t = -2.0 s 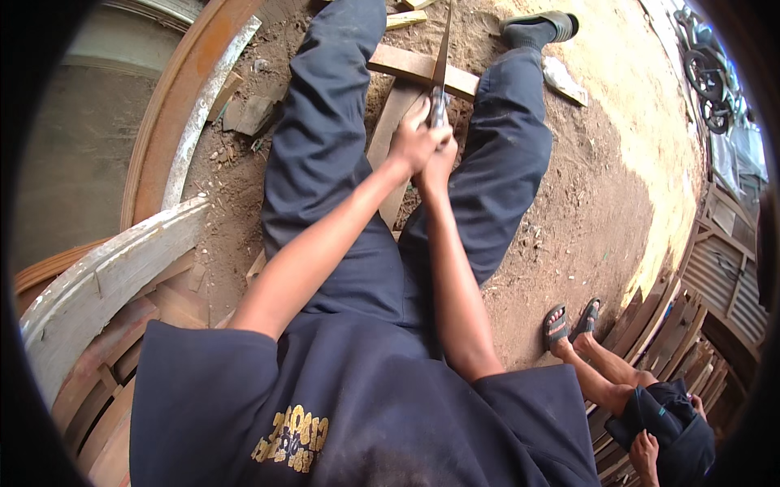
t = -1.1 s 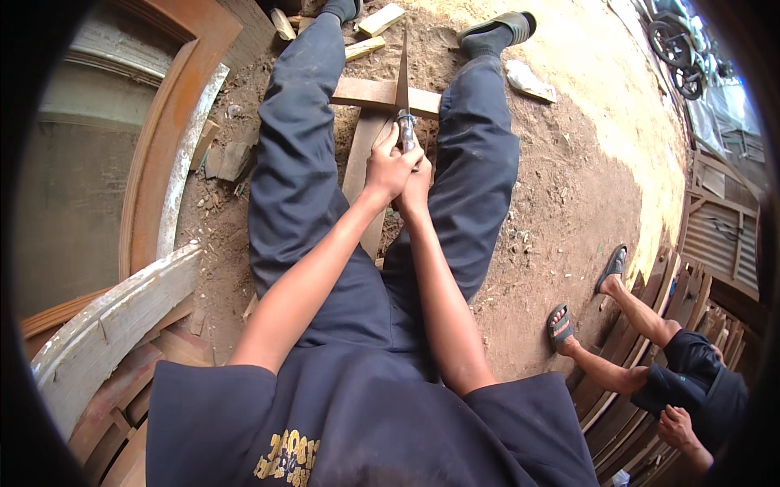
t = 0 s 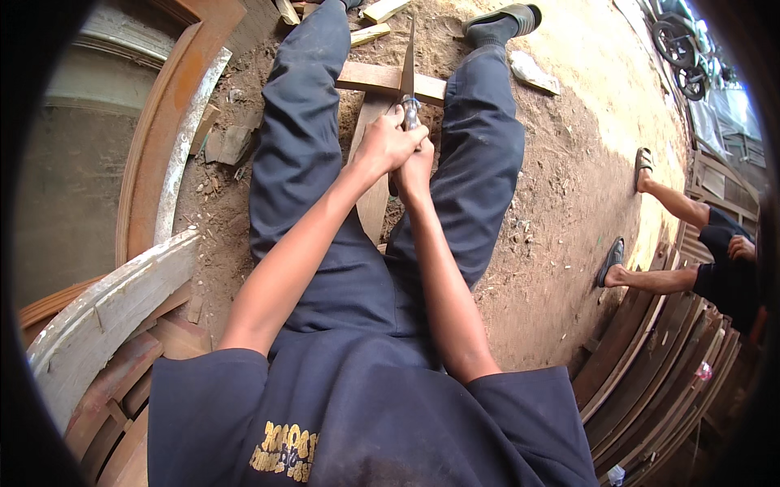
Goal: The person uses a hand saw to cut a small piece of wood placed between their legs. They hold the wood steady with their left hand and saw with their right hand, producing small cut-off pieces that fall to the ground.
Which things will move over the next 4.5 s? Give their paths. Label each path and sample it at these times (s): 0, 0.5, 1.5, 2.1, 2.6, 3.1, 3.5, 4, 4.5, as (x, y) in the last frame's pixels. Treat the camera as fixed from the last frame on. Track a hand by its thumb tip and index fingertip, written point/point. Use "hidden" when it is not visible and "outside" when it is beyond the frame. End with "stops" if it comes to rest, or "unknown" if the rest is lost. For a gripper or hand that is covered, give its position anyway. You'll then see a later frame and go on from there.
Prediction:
hand saw: (408, 90) (415, 77) (404, 103) (406, 95) (406, 95) (401, 109) (403, 93) stops
left hand: (418, 121)/(405, 130) (288, 219)/(240, 187) (252, 251)/(249, 239) (247, 245)/(240, 230) (245, 238)/(239, 225) (245, 245)/(245, 244) (251, 245)/(247, 239) (262, 87)/(267, 95) (344, 68)/(322, 35)
right hand: (390, 129)/(397, 116) (408, 117)/(404, 111) (397, 155)/(405, 125) (397, 147)/(403, 119) (395, 145)/(401, 118) (392, 160)/(403, 129) (394, 141)/(407, 112) (400, 144)/(402, 119) (406, 144)/(405, 145)

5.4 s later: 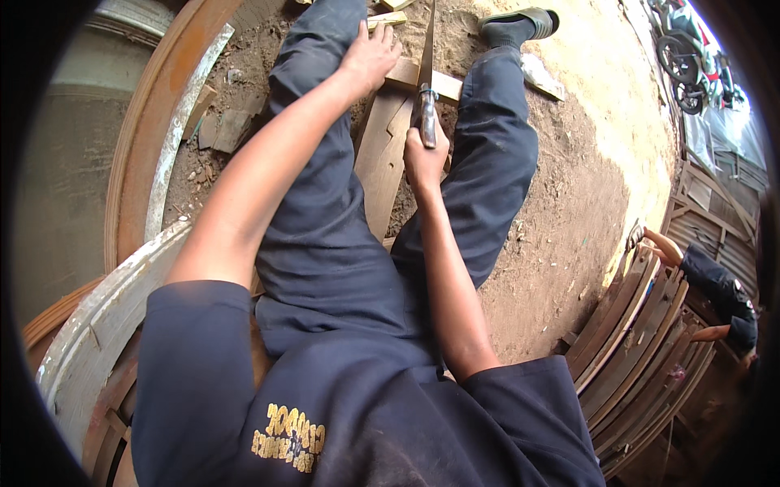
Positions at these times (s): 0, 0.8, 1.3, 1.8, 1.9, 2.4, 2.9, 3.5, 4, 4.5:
hand saw: (425, 83) (430, 75) (432, 76) (430, 77) (430, 78) (430, 114) (430, 106) (424, 121) (429, 98) (437, 94)
left hand: (372, 70)/(393, 35) (379, 74)/(392, 60) (379, 78)/(393, 60) (379, 77)/(391, 62) (378, 77)/(390, 62) (384, 84)/(401, 51) (387, 78)/(379, 42) (375, 81)/(377, 42) (371, 83)/(377, 43) (443, 289)/(411, 276)
right hand: (415, 133)/(424, 103) (418, 129)/(431, 100) (424, 127)/(432, 98) (420, 128)/(428, 98) (420, 130)/(430, 99) (419, 172)/(429, 138) (415, 164)/(424, 135) (413, 180)/(424, 146) (420, 150)/(424, 127) (429, 141)/(433, 116)

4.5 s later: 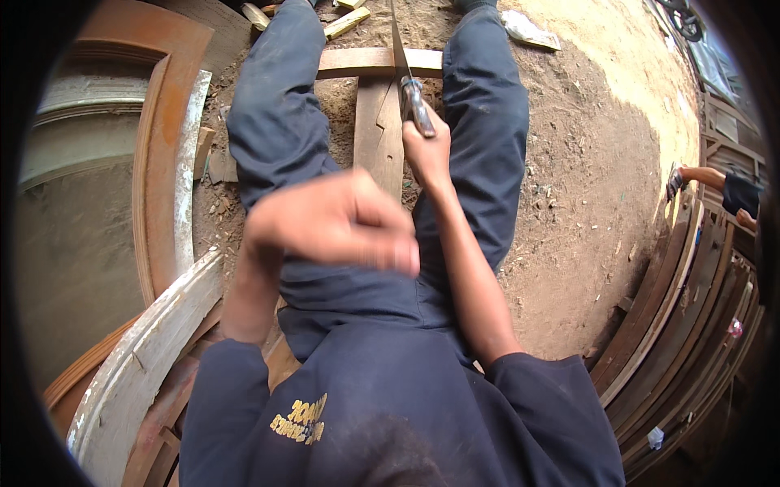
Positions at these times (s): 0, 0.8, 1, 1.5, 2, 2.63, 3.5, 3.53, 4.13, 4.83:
hand saw: (406, 75) (413, 110) (409, 70) (409, 60) (404, 58) (406, 86) (396, 64) (395, 84) (401, 96) (400, 53)
left hand: (412, 274)/(387, 265) (97, 349)/(241, 423) (303, 258)/(287, 285) (314, 238)/(294, 252) (301, 236)/(288, 255) stops
right hand: (413, 124)/(410, 98) (425, 165)/(425, 131) (412, 115)/(411, 85) (414, 104)/(408, 96) (401, 98)/(410, 86) (405, 134)/(409, 151) (386, 104)/(392, 121) (385, 124)/(392, 138) (399, 143)/(406, 159) (397, 98)/(402, 114)

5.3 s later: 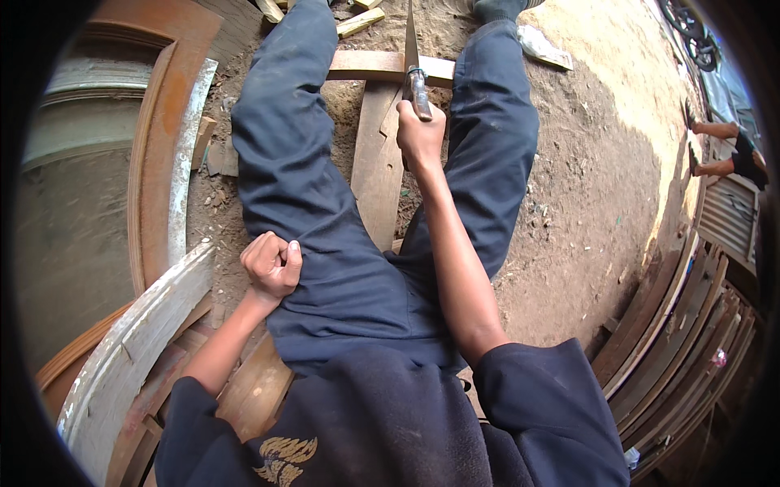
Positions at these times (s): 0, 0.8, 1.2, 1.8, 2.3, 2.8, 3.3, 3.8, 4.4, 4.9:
hand saw: (413, 66) (406, 127) (407, 118) (407, 117) (409, 121) (407, 116) (405, 133) (404, 114) (415, 75) (409, 85)
right hand: (406, 113)/(408, 130) (399, 183)/(406, 197) (399, 171)/(405, 185) (401, 166)/(408, 182) (401, 174)/(407, 189) (400, 168)/(408, 185) (396, 185)/(403, 200) (394, 167)/(399, 182) (414, 118)/(416, 132) (405, 136)/(407, 152)

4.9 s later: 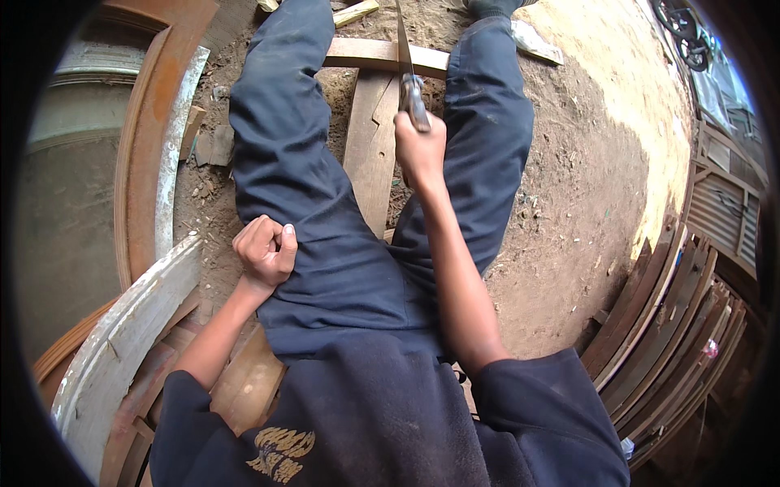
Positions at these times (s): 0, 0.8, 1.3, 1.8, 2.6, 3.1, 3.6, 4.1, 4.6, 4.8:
hand saw: (407, 72) (400, 112) (403, 100) (404, 97) (413, 77) (407, 98) (409, 115) (409, 119) (411, 122) (413, 70)
right hand: (401, 122)/(403, 138) (388, 162)/(393, 177) (395, 154)/(400, 170) (396, 153)/(400, 168) (405, 131)/(408, 146) (401, 155)/(406, 170) (405, 170)/(409, 185) (407, 171)/(412, 188) (405, 176)/(412, 193) (404, 125)/(406, 142)

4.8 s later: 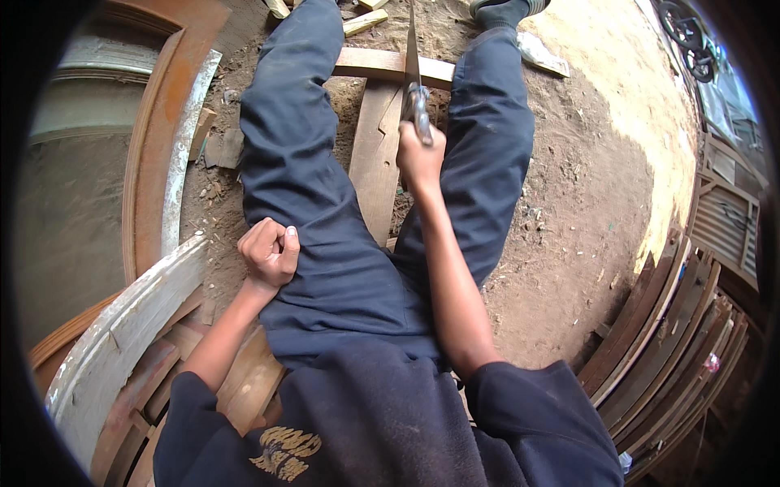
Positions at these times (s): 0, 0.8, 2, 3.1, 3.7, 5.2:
hand saw: (414, 80) (409, 137) (403, 119) (412, 76) (420, 56) (416, 71)
right hand: (405, 135)/(407, 151) (400, 190)/(403, 206) (397, 174)/(402, 189) (403, 129)/(406, 146) (413, 102)/(413, 118) (413, 115)/(414, 126)

